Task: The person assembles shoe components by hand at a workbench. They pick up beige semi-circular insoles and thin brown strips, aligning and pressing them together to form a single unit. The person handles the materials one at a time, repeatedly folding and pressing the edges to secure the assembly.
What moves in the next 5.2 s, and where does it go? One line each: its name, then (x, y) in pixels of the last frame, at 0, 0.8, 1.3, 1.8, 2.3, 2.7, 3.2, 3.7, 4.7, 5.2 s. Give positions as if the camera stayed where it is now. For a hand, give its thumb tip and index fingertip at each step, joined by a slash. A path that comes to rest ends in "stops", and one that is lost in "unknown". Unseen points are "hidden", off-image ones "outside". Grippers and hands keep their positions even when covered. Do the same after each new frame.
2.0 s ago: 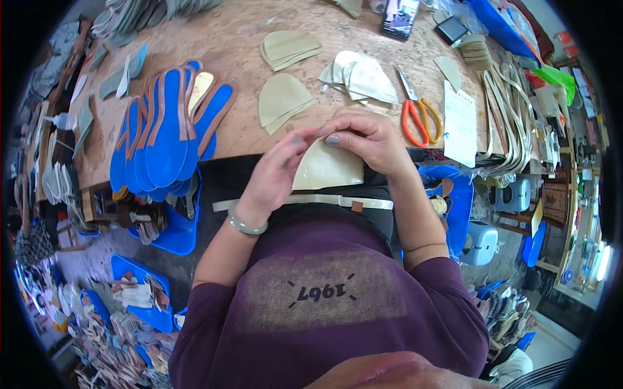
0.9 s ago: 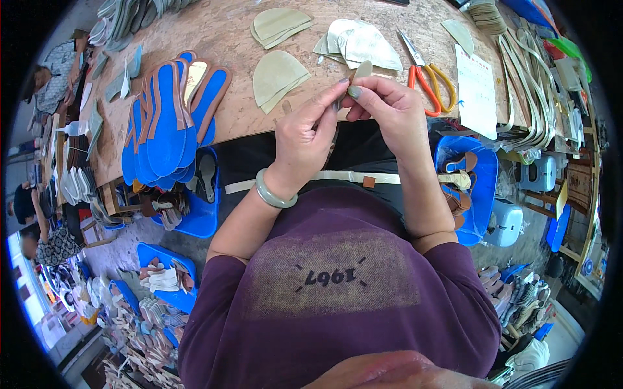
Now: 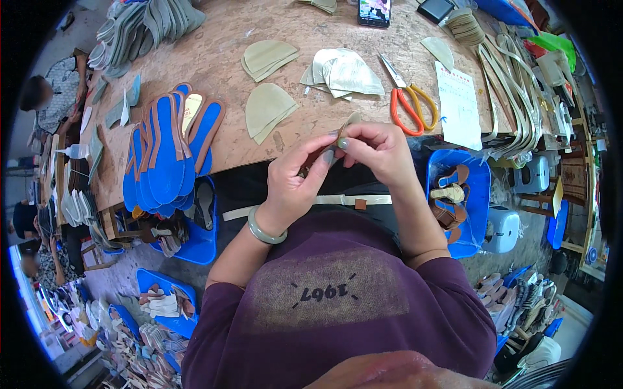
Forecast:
beige semicircular leather piece: (344, 128) (321, 145) (327, 160) (255, 94) (276, 101) (266, 106) stops
beige leather piece with brown back: (352, 75) (352, 75) (352, 75) (352, 75) (352, 75) (349, 76) hidden hidden (324, 141) (311, 131)
clear plastic film: hidden hidden hidden hidden hidden hidden hidden hidden (348, 136) (324, 127)
left hand: (328, 156)/(332, 139) (312, 139)/(318, 135) (310, 142)/(315, 136) (233, 96)/(234, 89) (265, 99)/(257, 80) (318, 103)/(334, 103) (317, 136)/(324, 103) (326, 142)/(318, 100) (309, 126)/(322, 113) (296, 117)/(312, 110)
right hand: (343, 144)/(337, 144) (333, 159)/(330, 154) (339, 156)/(354, 161) (408, 165)/(407, 177) (368, 108)/(368, 92) (368, 88)/(360, 77) (328, 124)/(325, 121) (338, 125)/(330, 122) (333, 129)/(328, 126) (339, 135)/(331, 132)

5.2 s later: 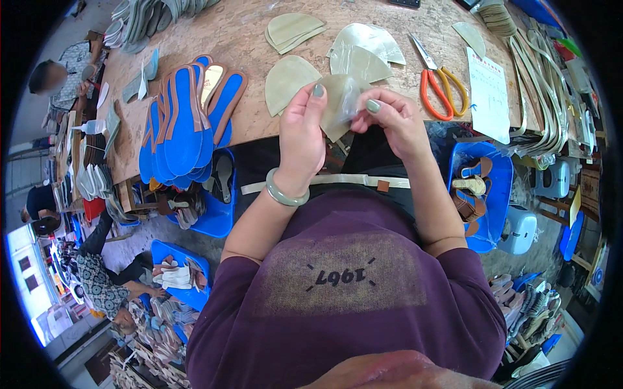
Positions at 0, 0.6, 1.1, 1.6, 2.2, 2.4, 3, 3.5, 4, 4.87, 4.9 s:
beige leather piece with brown back: (337, 105) (286, 75) (351, 138) (362, 92) (356, 96) (350, 122) (321, 135) (324, 113) (330, 138) (336, 108) (335, 109)
clear plastic film: (350, 101) (384, 143) hidden hidden hidden hidden hidden hidden hidden hidden hidden
left hand: (322, 90)/(338, 83) (262, 60)/(270, 57) (341, 111)/(337, 92) (344, 114)/(345, 92) (344, 118)/(346, 99) (334, 103)/(340, 92) (293, 98)/(297, 87) (301, 96)/(303, 95) (315, 118)/(313, 113) (325, 109)/(334, 100) (324, 109)/(333, 100)
right hand: (366, 111)/(358, 108) (408, 154)/(413, 173) (363, 127)/(359, 114) (358, 106)/(354, 100) (358, 104)/(349, 103) (355, 114)/(349, 112) (369, 133)/(373, 152) (401, 144)/(408, 136) (323, 138)/(331, 124) (340, 111)/(332, 111) (341, 111)/(332, 111)

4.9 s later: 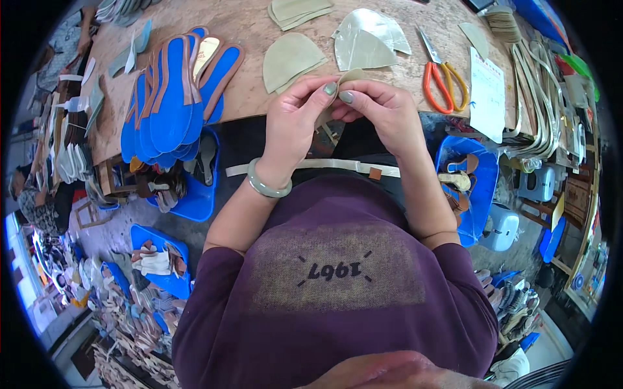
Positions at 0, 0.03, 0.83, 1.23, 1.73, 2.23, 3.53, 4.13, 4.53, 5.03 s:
beige leather piece with brown back: (341, 89) (339, 90) (344, 95) (342, 100) (343, 97) (334, 95) (326, 94) (320, 76) (289, 65) (195, 32)
beige leather piece with brown back: hidden hidden hidden hidden hidden hidden (325, 107) (318, 86) (320, 46) (278, 51)
left hand: (329, 89)/(339, 81) (328, 89)/(338, 81) (333, 97)/(341, 90) (335, 104)/(340, 91) (337, 102)/(340, 92) (319, 73)/(324, 77) (315, 74)/(316, 71) (322, 80)/(315, 75) (262, 73)/(259, 67) (183, 40)/(174, 35)
right hand: (345, 93)/(335, 92) (345, 93)/(335, 92) (348, 99)/(338, 98) (353, 99)/(343, 97) (353, 96)/(345, 96) (345, 64)/(342, 42) (335, 84)/(328, 78) (331, 88)/(329, 85) (341, 60)/(337, 55) (304, 68)/(303, 56)

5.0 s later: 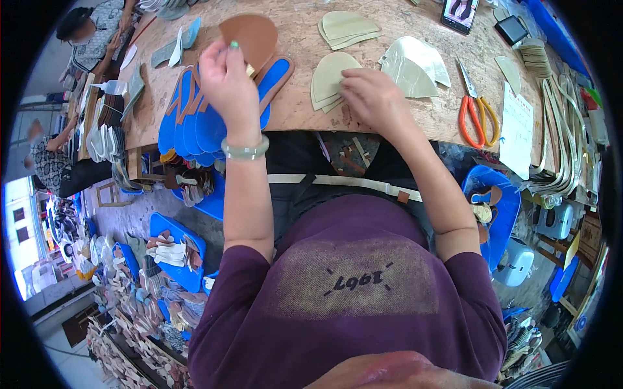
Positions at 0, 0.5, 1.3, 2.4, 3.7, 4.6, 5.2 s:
beige leather piece with brown back: (249, 40) (336, 24) stops
beige leather piece with brown back: (335, 75) (349, 77) stops
beige leather piece with brown back: (411, 79) (406, 88) (409, 117) (377, 133) (396, 117) (320, 82) (326, 34)
beige leather piece with brown back: hidden (398, 86) (396, 107) (354, 127) (390, 111) (423, 113) (445, 126)
left hand: (237, 46)/(228, 39) (380, 67)/(373, 47) (379, 118)/(387, 105) (325, 106)/(329, 103) (387, 119)/(388, 96) (293, 59)/(298, 45) (299, 20)/(304, 12)
right hand: (351, 90)/(350, 78) (412, 81)/(415, 74) (401, 109)/(390, 107) (453, 172)/(457, 183) (396, 108)/(390, 104) (458, 115)/(446, 106) (471, 132)/(464, 126)

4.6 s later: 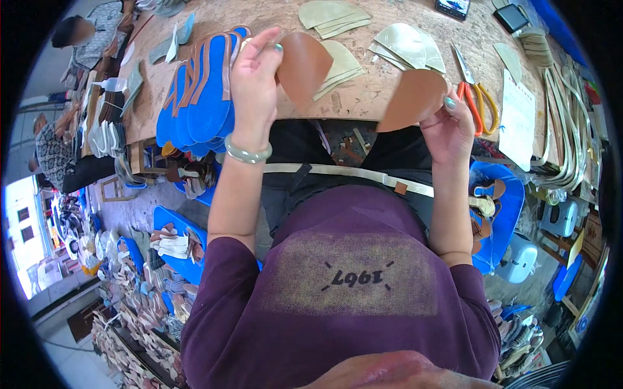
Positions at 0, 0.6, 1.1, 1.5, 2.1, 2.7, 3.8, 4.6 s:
beige leather piece with brown back: (303, 68) (310, 24) (325, 14) stops
beige leather piece with brown back: (415, 98) (437, 112) (428, 118) (409, 101) (388, 105) (400, 99) (312, 57) (326, 40)
left hand: (280, 48)/(285, 35) (289, 11)/(294, 3) outside (401, 100)/(406, 80) (376, 111)/(387, 95) (387, 94)/(392, 90) (289, 27)/(294, 25) (314, 16)/(313, 15)
right hand: (451, 99)/(439, 91) (466, 118)/(459, 112) (453, 121)/(448, 115) (418, 93)/(412, 90) (398, 103)/(388, 100) (394, 113)/(388, 110) (450, 158)/(453, 172) (406, 59)/(412, 43)

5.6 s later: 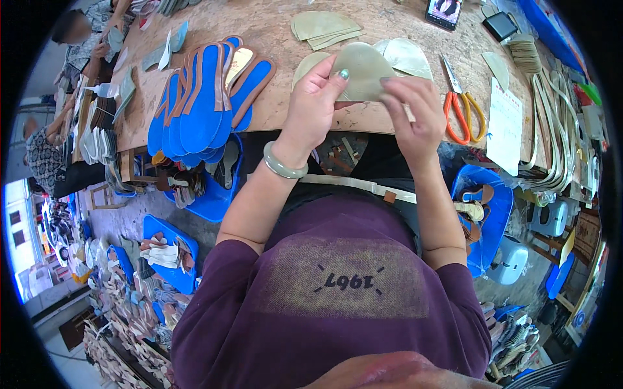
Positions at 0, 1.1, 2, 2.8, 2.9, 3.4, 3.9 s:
glossy beige semicircular piece: (363, 73) (360, 80) (360, 81) (362, 79) (348, 91) (366, 93) (314, 60)
left hand: (344, 73)/(356, 56) (348, 91)/(362, 56) (351, 91)/(361, 56) (358, 80)/(369, 69) (353, 79)/(365, 70) (364, 88)/(372, 76) (293, 47)/(302, 43)
right hand: (382, 93)/(386, 80) (367, 75)/(359, 71) (366, 75)/(359, 73) (367, 84)/(367, 83) (365, 85)/(364, 84) (373, 86)/(370, 97) (396, 114)/(390, 127)

